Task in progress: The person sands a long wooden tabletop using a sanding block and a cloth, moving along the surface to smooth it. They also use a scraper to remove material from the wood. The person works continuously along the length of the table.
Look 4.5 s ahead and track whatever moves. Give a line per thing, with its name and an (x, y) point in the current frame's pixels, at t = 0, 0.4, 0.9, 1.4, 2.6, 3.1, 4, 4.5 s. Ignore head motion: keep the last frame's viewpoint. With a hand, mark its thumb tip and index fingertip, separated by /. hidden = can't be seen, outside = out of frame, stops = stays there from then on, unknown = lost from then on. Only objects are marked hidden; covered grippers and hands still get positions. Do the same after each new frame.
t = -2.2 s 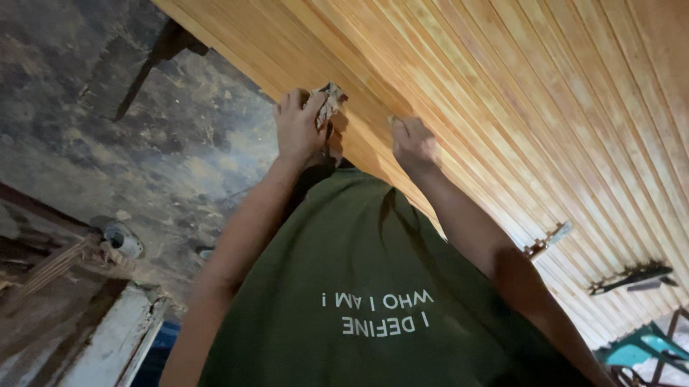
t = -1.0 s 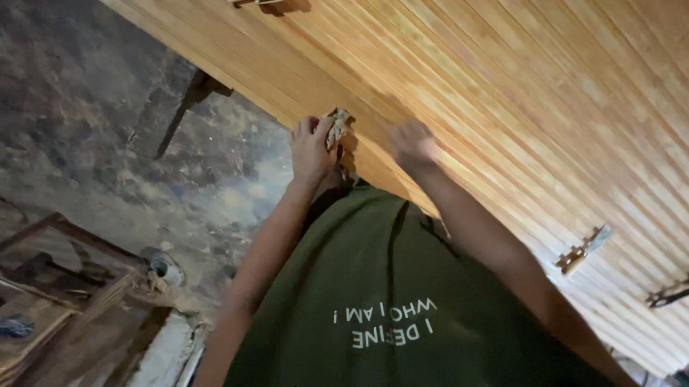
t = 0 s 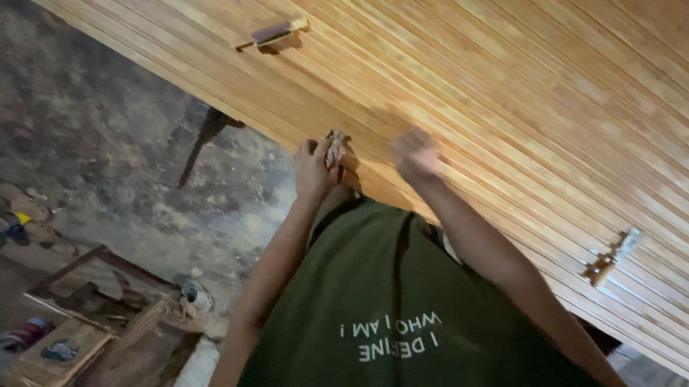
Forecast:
crumpled beige cloth: (335, 148) (337, 150) (308, 115) (342, 159) (245, 84) (250, 90) (252, 87) (249, 81)
small folded piece of sandpaper: hidden hidden hidden (494, 247) (366, 109) hidden hidden hidden
left hand: (338, 158)/(331, 136) (338, 162)/(331, 136) (314, 124)/(305, 103) (396, 162)/(395, 156) (230, 61)/(215, 68) (237, 69)/(221, 74) (239, 68)/(219, 69) (235, 61)/(226, 63)
right hand: (389, 138)/(387, 137) (384, 146)/(382, 140) (379, 144)/(376, 137) (494, 245)/(492, 245) (356, 102)/(361, 100) (360, 105)/(369, 110) (317, 82)/(316, 81) (295, 68)/(290, 59)

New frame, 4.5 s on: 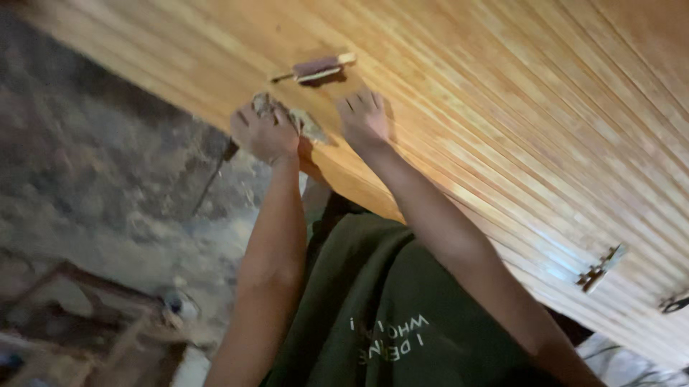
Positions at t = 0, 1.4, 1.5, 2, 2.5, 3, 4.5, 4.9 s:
right hand: (339, 106)/(334, 97) (410, 155)/(419, 143) (411, 154)/(419, 143) (410, 154)/(416, 145) (415, 152)/(425, 149) (404, 141)/(405, 131) (325, 83)/(328, 80) (300, 65)/(295, 61)

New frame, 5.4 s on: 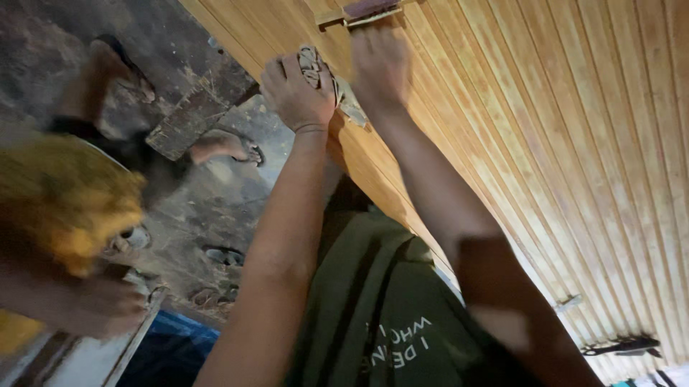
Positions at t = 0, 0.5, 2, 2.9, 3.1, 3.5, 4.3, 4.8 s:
right hand: (359, 44)/(358, 37) (372, 62)/(374, 63) (371, 55)/(371, 48) (365, 39)/(364, 37) (413, 109)/(419, 114) (377, 70)/(380, 70) (378, 84)/(379, 79) (400, 119)/(399, 111)

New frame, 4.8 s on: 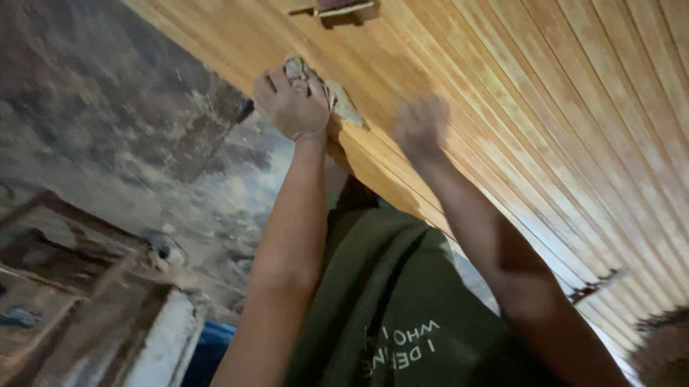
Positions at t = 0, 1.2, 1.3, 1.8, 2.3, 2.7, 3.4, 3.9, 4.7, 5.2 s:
crumpled beige cloth: (315, 88) (337, 104) (346, 115) (328, 118) (328, 118) (315, 110) outside outside outside outside
small folded piece of sandpaper: hidden (460, 191) (459, 200) (434, 233) (439, 194) (409, 106) hidden hidden hidden (451, 169)
wooden stick wrapped in sandpaper: (342, 4) (342, 4) (342, 4) (457, 49) (531, 193) stops
left hand: (306, 69)/(281, 67) (307, 47)/(263, 30) (314, 41)/(266, 6) (463, 49)/(453, 44) (465, 136)/(474, 106) (316, 133)/(294, 81) outside (256, 10)/outside (259, 6)/outside outside
right hand: (397, 108)/(393, 99) (460, 189)/(462, 189) (457, 195)/(458, 197) (439, 228)/(438, 228) (438, 189)/(436, 195) (405, 106)/(410, 110) (382, 75)/(384, 78) (343, 38)/(344, 33) (328, 28)/(330, 23) (449, 169)/(449, 169)

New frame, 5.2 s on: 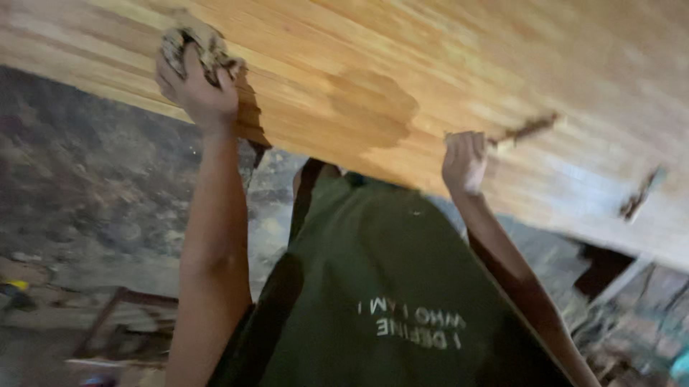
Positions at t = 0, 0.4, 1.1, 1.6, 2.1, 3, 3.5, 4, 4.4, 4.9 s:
crumpled beige cloth: (198, 48) (343, 83) (345, 85) (444, 128) (391, 104) (309, 102) (311, 89) (359, 109) stops
small folded piece of sandpaper: (450, 139) (457, 196) (458, 202) (468, 177) (471, 143) (466, 135) (470, 126) (484, 167) (460, 183) (454, 194)
left hand: (218, 60)/(191, 38) (359, 97)/(358, 79) (346, 106)/(351, 92) (451, 139)/(450, 120) (393, 125)/(394, 116) (303, 87)/(277, 76) (328, 98)/(300, 71) (488, 183)/(488, 167) (450, 198)/(460, 182) (436, 186)/(441, 182)
right hand: (448, 139)/(448, 140) (458, 196)/(461, 194) (459, 200)/(461, 199) (470, 176)/(471, 178) (470, 144)/(470, 142) (462, 138)/(461, 137) (482, 114)/(472, 120) (483, 166)/(485, 163) (457, 191)/(465, 181) (466, 206)/(477, 195)

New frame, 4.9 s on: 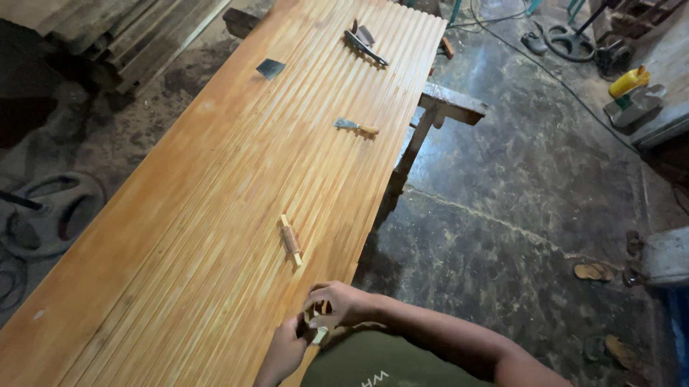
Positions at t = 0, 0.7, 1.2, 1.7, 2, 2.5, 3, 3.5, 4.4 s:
small folded piece of sandpaper: (318, 320) (316, 320) (320, 319) (310, 316) (311, 314) (308, 320) (300, 315) (284, 317) (258, 349)
left hand: (316, 331)/(316, 321) (306, 318)/(309, 314) (308, 314)/(317, 317) (309, 317)/(311, 311) (309, 312)/(311, 310) (307, 321)/(313, 320) (297, 326)/(293, 322) (294, 344)/(284, 353) outside
right hand: (316, 323)/(309, 311) (316, 310)/(312, 307) (318, 308)/(311, 304) (318, 314)/(310, 307) (320, 312)/(314, 306) (320, 312)/(317, 310) (299, 307)/(299, 310) (284, 314)/(285, 315) (261, 344)/(261, 346)

